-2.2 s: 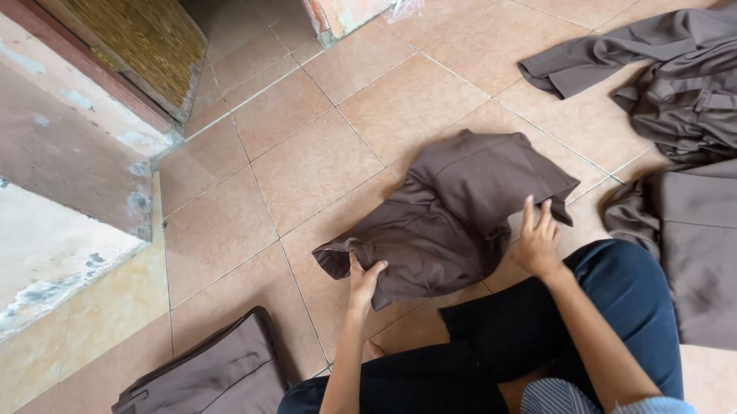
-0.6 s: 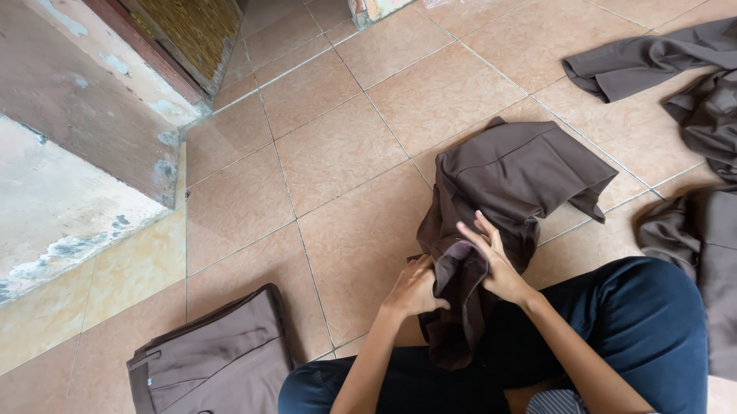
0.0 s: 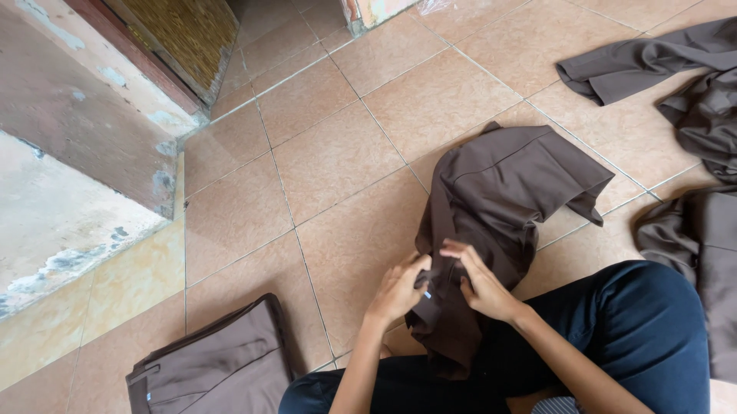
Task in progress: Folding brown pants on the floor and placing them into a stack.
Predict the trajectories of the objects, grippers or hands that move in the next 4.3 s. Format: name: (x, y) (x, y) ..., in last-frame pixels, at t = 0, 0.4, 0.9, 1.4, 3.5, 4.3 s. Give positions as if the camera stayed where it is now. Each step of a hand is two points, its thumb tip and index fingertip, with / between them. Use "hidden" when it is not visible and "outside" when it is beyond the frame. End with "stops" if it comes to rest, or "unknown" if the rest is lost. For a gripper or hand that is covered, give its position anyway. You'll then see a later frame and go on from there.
brown pants: (489, 213) (492, 225) (431, 273) (413, 261) (439, 140) (458, 240)
left hand: (428, 284)/(430, 270) (370, 274)/(391, 272) (242, 284)/(248, 271) (225, 282)/(243, 284) (224, 280)/(223, 280) (323, 342)/(305, 314)
right hand: (463, 282)/(439, 252) (491, 268)/(474, 253) (505, 276)/(500, 271) (472, 238)/(467, 232) unknown

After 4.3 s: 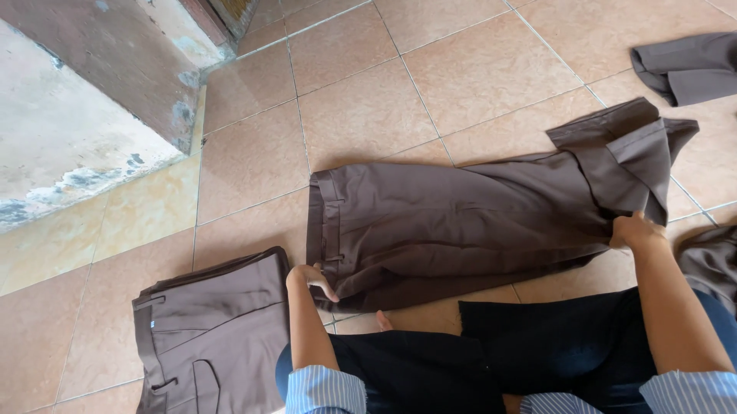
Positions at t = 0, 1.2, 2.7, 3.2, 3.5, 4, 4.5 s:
brown pants: (484, 221) (492, 220) (482, 230) (484, 219) (471, 194) (433, 207) (481, 238)
left hand: (331, 299)/(316, 269) (328, 256)/(327, 241) (350, 289)/(338, 264) (395, 272)/(400, 261) (320, 224)/(311, 205) (249, 228)/(250, 220) (253, 239)/(255, 221)
right hand: (623, 245)/(621, 237) (573, 235)/(567, 228) (554, 289)/(547, 271) (529, 273)/(510, 248) (538, 236)/(535, 232) (620, 159)/(623, 146) (656, 219)/(653, 203)

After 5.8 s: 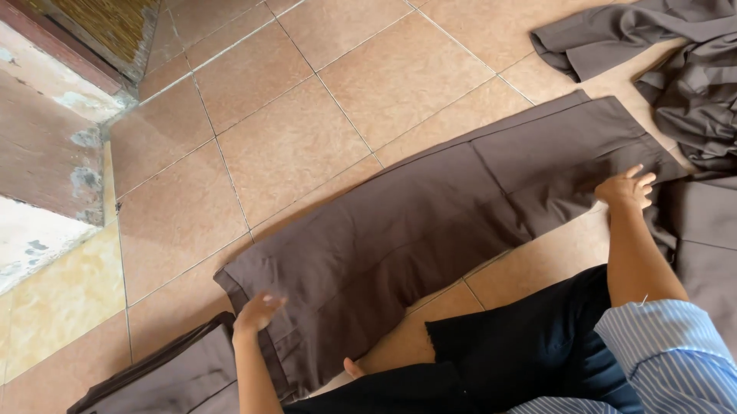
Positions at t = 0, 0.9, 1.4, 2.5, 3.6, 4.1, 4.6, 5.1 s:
brown pants: (432, 219) (439, 230) (439, 226) (440, 211) (438, 230) (442, 219) (441, 205) (441, 207)
left hand: (286, 304)/(273, 300) (259, 313)/(223, 297) (447, 277)/(423, 259) (449, 277)/(428, 254) (447, 276)/(427, 256) (436, 282)/(437, 279) (441, 284)/(439, 270) (432, 280)/(433, 270)
right hand: (606, 196)/(643, 170) (624, 188)/(670, 157) (569, 153)/(577, 149) (576, 99)/(576, 93) (639, 153)/(654, 142) (463, 153)/(460, 141) (467, 126)/(464, 122) (537, 119)/(547, 106)

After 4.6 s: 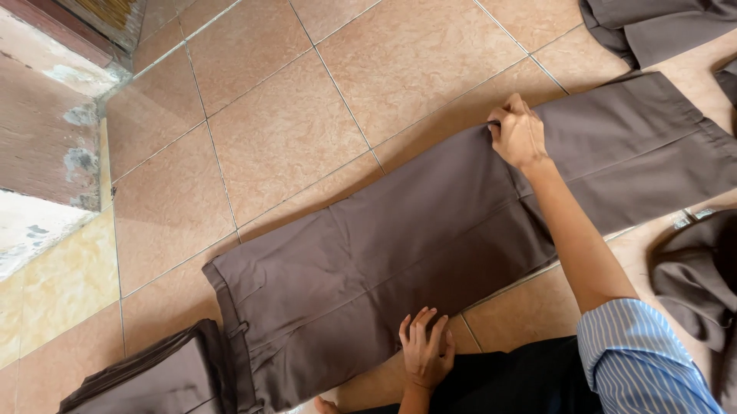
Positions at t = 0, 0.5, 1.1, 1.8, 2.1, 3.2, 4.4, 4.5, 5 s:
brown pants: (455, 232) (454, 233) (454, 233) (454, 233) (454, 233) (454, 233) (445, 238) (441, 235) (418, 256)
left hand: (447, 332)/(445, 316) (437, 325)/(438, 314) (455, 328)/(423, 299) (452, 324)/(423, 301) (446, 322)/(420, 298) (310, 304)/(281, 296) (278, 373)/(251, 374) (279, 367)/(251, 365) (274, 335)/(255, 319)
right hand: (497, 129)/(493, 124) (593, 122)/(611, 105) (555, 156)/(565, 118) unknown

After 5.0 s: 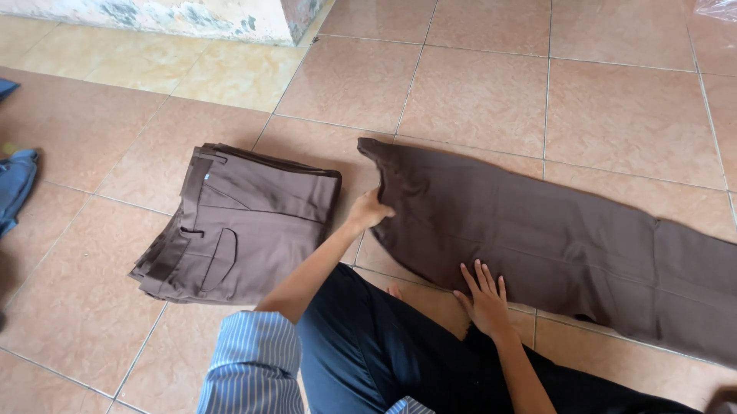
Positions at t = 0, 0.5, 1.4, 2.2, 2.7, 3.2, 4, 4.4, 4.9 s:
brown pants: (553, 247) (557, 250) (576, 255) (573, 258) (553, 246) stops
left hand: (393, 216)/(382, 198) (432, 185)/(427, 200) (396, 190)/(384, 190) (423, 203)/(401, 177) (412, 200)/(403, 167) (397, 253)/(380, 236) (352, 236)/(368, 204) (409, 260)/(420, 213) (436, 245)/(436, 207)
right hand: (454, 291)/(461, 265) (425, 245)/(457, 203) (487, 228)/(493, 237) (428, 266)/(429, 241) (390, 253)/(401, 225) (464, 286)/(474, 265) (463, 283)/(474, 263) (461, 283)/(472, 262) (458, 281)/(469, 261)

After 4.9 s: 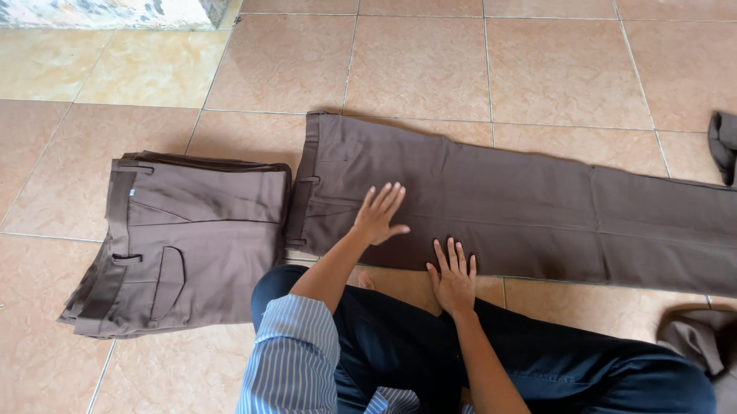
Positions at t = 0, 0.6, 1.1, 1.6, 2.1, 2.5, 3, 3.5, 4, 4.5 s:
brown pants: (512, 213) (512, 213) (512, 213) (512, 213) (512, 213) (512, 213) (512, 213) (512, 213) (511, 223) (511, 239)
left hand: (401, 230)/(395, 191) (396, 221)/(405, 195) (427, 229)/(418, 204) (441, 236)/(423, 214) (442, 239)/(422, 216) (437, 237)/(419, 215) (438, 238)/(423, 214) stops
right hand: (428, 264)/(436, 242) (427, 262)/(435, 241) (437, 259)/(438, 237) (447, 240)/(458, 219) (590, 258)/(590, 234) (591, 234)/(606, 207) (659, 239)/(683, 222) (666, 253)/(681, 234) outside outside

